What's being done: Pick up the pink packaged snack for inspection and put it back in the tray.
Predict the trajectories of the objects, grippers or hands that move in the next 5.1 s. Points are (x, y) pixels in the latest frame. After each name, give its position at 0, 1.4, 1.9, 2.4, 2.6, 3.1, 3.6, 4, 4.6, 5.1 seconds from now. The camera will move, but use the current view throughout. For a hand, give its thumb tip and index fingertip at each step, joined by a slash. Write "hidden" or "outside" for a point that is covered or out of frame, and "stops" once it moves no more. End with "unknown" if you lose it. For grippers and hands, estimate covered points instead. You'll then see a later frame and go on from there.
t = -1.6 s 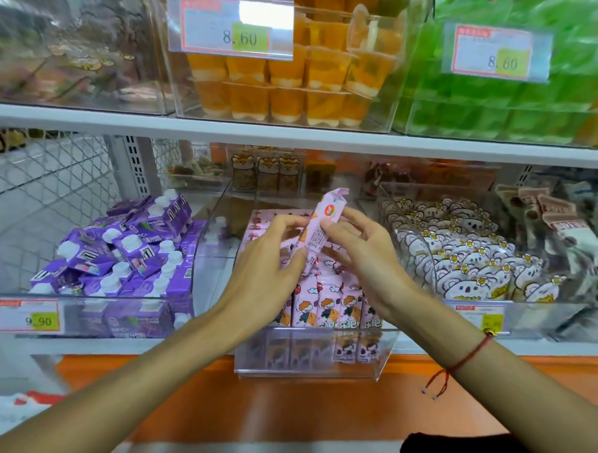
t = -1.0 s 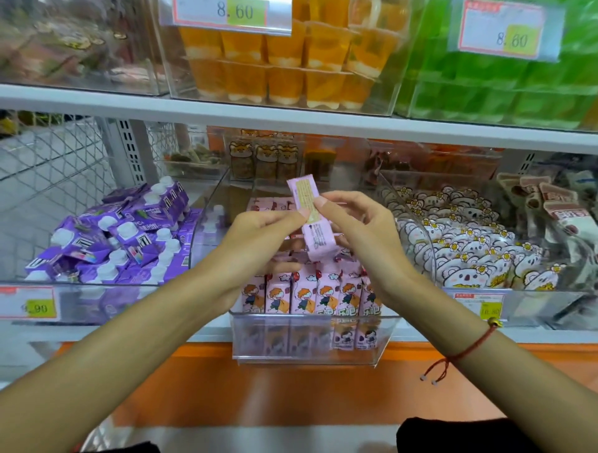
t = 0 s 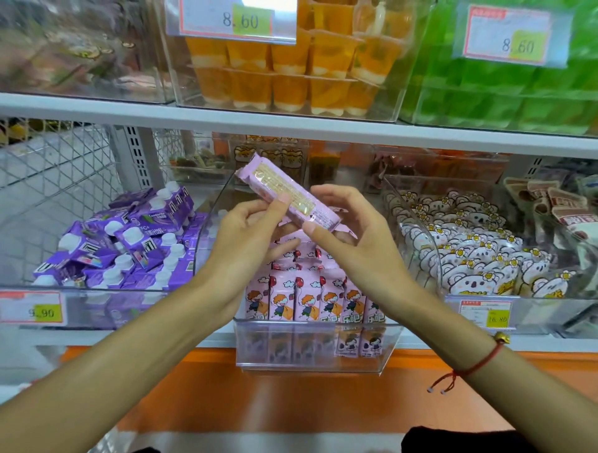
pink packaged snack: (289, 194) (265, 193) (275, 200) hidden hidden hidden hidden hidden hidden hidden
pink packaged snack: hidden hidden hidden hidden hidden (276, 197) (286, 232) (309, 224) (310, 228) (312, 236)
left hand: (288, 195)/(295, 200) (263, 190)/(256, 172) (285, 201)/(279, 180) (285, 213)/(292, 211) (287, 217)/(285, 212) (266, 166)/(263, 168) (269, 198)/(272, 186) (319, 253)/(310, 216) (316, 254)/(309, 211) (316, 233)/(310, 221)
right hand: (305, 227)/(307, 192) (285, 222)/(288, 217) (285, 226)/(284, 215) (299, 259)/(291, 233) (298, 259)/(292, 234) (298, 259)/(291, 235) (285, 236)/(279, 223) (307, 221)/(299, 223) (313, 220)/(316, 210) (322, 214)/(316, 210)

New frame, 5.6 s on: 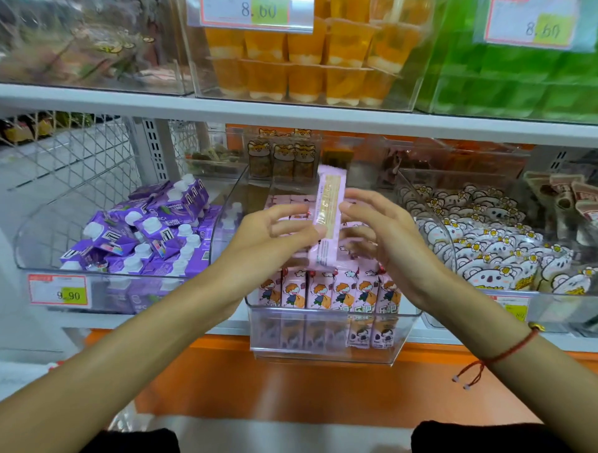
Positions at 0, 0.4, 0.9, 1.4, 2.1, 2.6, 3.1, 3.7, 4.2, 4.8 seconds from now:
pink packaged snack: (327, 217) (317, 217) (299, 198) (255, 179) (270, 174) (274, 176) (299, 200) hidden hidden hidden
pink packaged snack: hidden hidden hidden hidden hidden hidden hidden hidden (297, 190) (306, 202)
left hand: (325, 229)/(320, 203) (309, 239)/(320, 202) (308, 200)/(275, 158) (257, 176)/(222, 154) (264, 154)/(252, 165) (279, 177)/(265, 158) (306, 211)/(303, 181) (301, 217)/(303, 214) (295, 166)/(293, 171) (292, 194)/(286, 175)
right hand: (337, 209)/(332, 196) (326, 234)/(326, 199) (320, 222)/(313, 203) (288, 333)/(280, 262) (310, 213)/(303, 210) (293, 226)/(297, 232) (296, 227)/(290, 223) (301, 257)/(296, 228) (303, 255)/(297, 231) (309, 217)/(309, 199)

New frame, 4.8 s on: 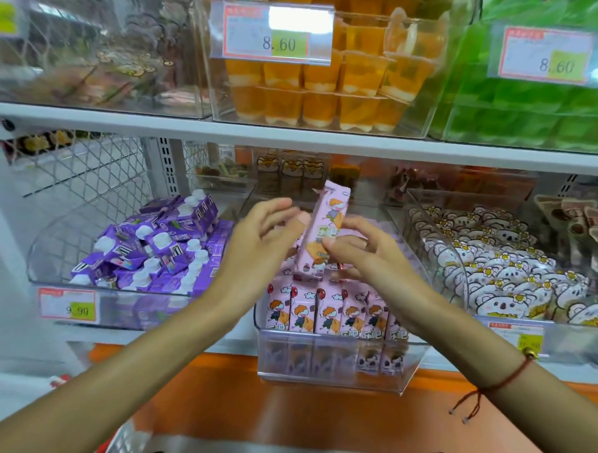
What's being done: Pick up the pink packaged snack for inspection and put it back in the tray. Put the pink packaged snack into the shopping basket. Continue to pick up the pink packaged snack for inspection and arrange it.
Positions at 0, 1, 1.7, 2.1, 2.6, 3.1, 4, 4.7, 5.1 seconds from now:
pink packaged snack: (322, 231) (324, 218) outside outside outside hidden hidden hidden hidden
left hand: (305, 217)/(298, 197) (329, 229)/(327, 189) outside outside outside/(17, 448) (237, 240)/(241, 231) (270, 253)/(280, 231) (277, 263)/(276, 234) (278, 276)/(273, 249)
right hand: (320, 240)/(321, 221) (344, 207)/(331, 191) (29, 433)/(25, 406) outside outside (306, 297)/(287, 289) (300, 253)/(308, 247) (305, 253)/(306, 234) (307, 254)/(311, 250)

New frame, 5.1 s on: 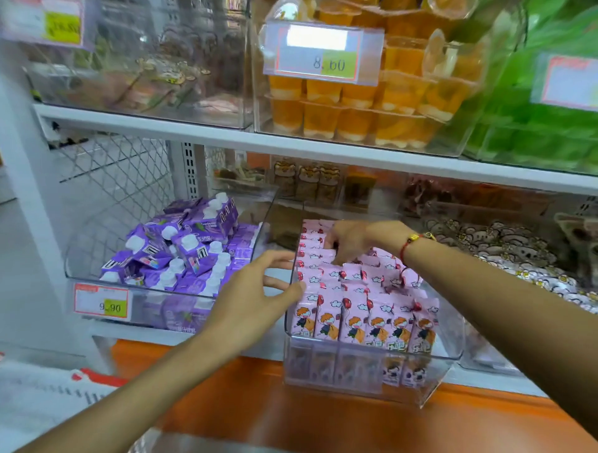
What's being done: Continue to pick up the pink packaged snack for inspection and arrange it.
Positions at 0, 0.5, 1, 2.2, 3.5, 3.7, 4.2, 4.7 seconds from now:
pink packaged snack: hidden (376, 225) (380, 259) (361, 246) (349, 233) (339, 241) (330, 226) (330, 242)
left hand: (307, 284)/(304, 258) (300, 256)/(292, 236) (363, 272)/(373, 252) (361, 263)/(363, 230) (345, 233)/(317, 190) (333, 236)/(320, 197) (328, 227)/(318, 203) (340, 247)/(337, 216)
right hand: (327, 261)/(331, 258) (383, 213)/(385, 212) (383, 239)/(381, 232) (374, 251)/(368, 232) (363, 255)/(351, 237) (360, 256)/(350, 242) (349, 257)/(351, 230) (351, 274)/(344, 248)

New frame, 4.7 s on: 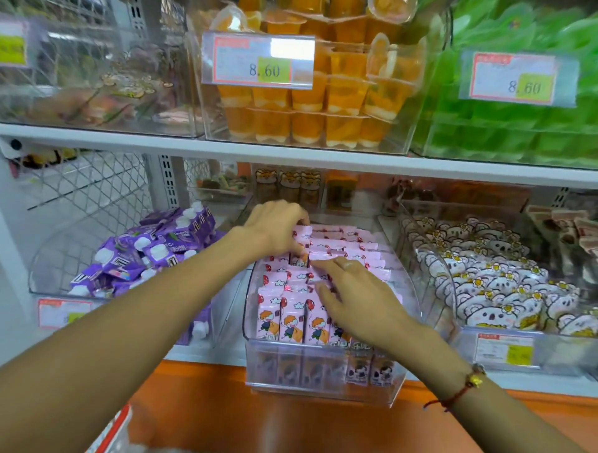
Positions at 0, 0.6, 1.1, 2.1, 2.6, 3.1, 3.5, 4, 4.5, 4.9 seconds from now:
pink packaged snack: hidden hidden (298, 253) (324, 243) (324, 249) (321, 253) (325, 262) (319, 249) (317, 234) (241, 208)
left hand: (310, 249)/(308, 219) (306, 263)/(311, 254) (301, 220)/(302, 224) (315, 286)/(303, 238) (307, 272)/(316, 238) (316, 251)/(305, 235) (314, 251)/(318, 258) (305, 282)/(310, 251) (329, 268)/(318, 231) (263, 225)/(249, 210)
right hand: (316, 275)/(311, 250) (312, 275)/(306, 252) (312, 282)/(312, 262) (299, 246)/(305, 242) (324, 241)/(320, 232) (336, 234)/(327, 236) (346, 233)/(338, 249) (327, 255)/(331, 220) (324, 246)/(331, 228) (317, 264)/(306, 252)

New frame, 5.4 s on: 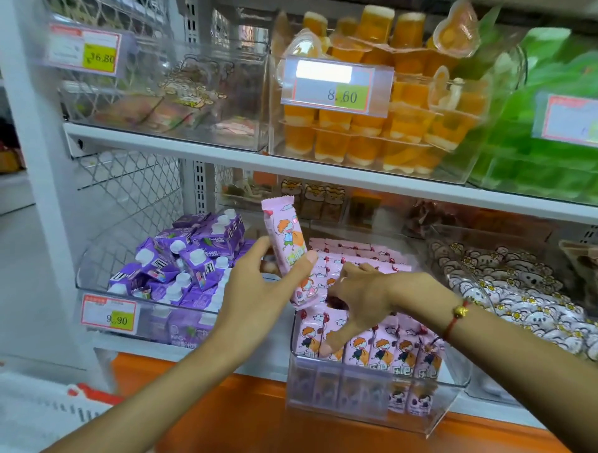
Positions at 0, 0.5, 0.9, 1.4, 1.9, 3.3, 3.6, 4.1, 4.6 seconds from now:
pink packaged snack: (291, 250) (307, 219) (345, 249) (333, 281) hidden hidden hidden hidden hidden
pink packaged snack: hidden hidden hidden hidden hidden (336, 268) (350, 286) (351, 279) (359, 279)
left hand: (314, 256)/(304, 250) (325, 213)/(313, 211) (358, 240)/(353, 225) (339, 291)/(339, 260) (342, 295)/(341, 298) (324, 245)/(313, 232) (340, 259)/(334, 243) (366, 301)/(359, 261) (374, 304)/(364, 261)
right hand: (324, 354)/(344, 312) (321, 337)/(319, 293) (326, 338)/(322, 298) (329, 339)/(324, 299) (344, 342)/(335, 303) (372, 268)/(356, 267) (356, 271)/(339, 262) (360, 270)/(343, 268) (366, 268)/(366, 258)

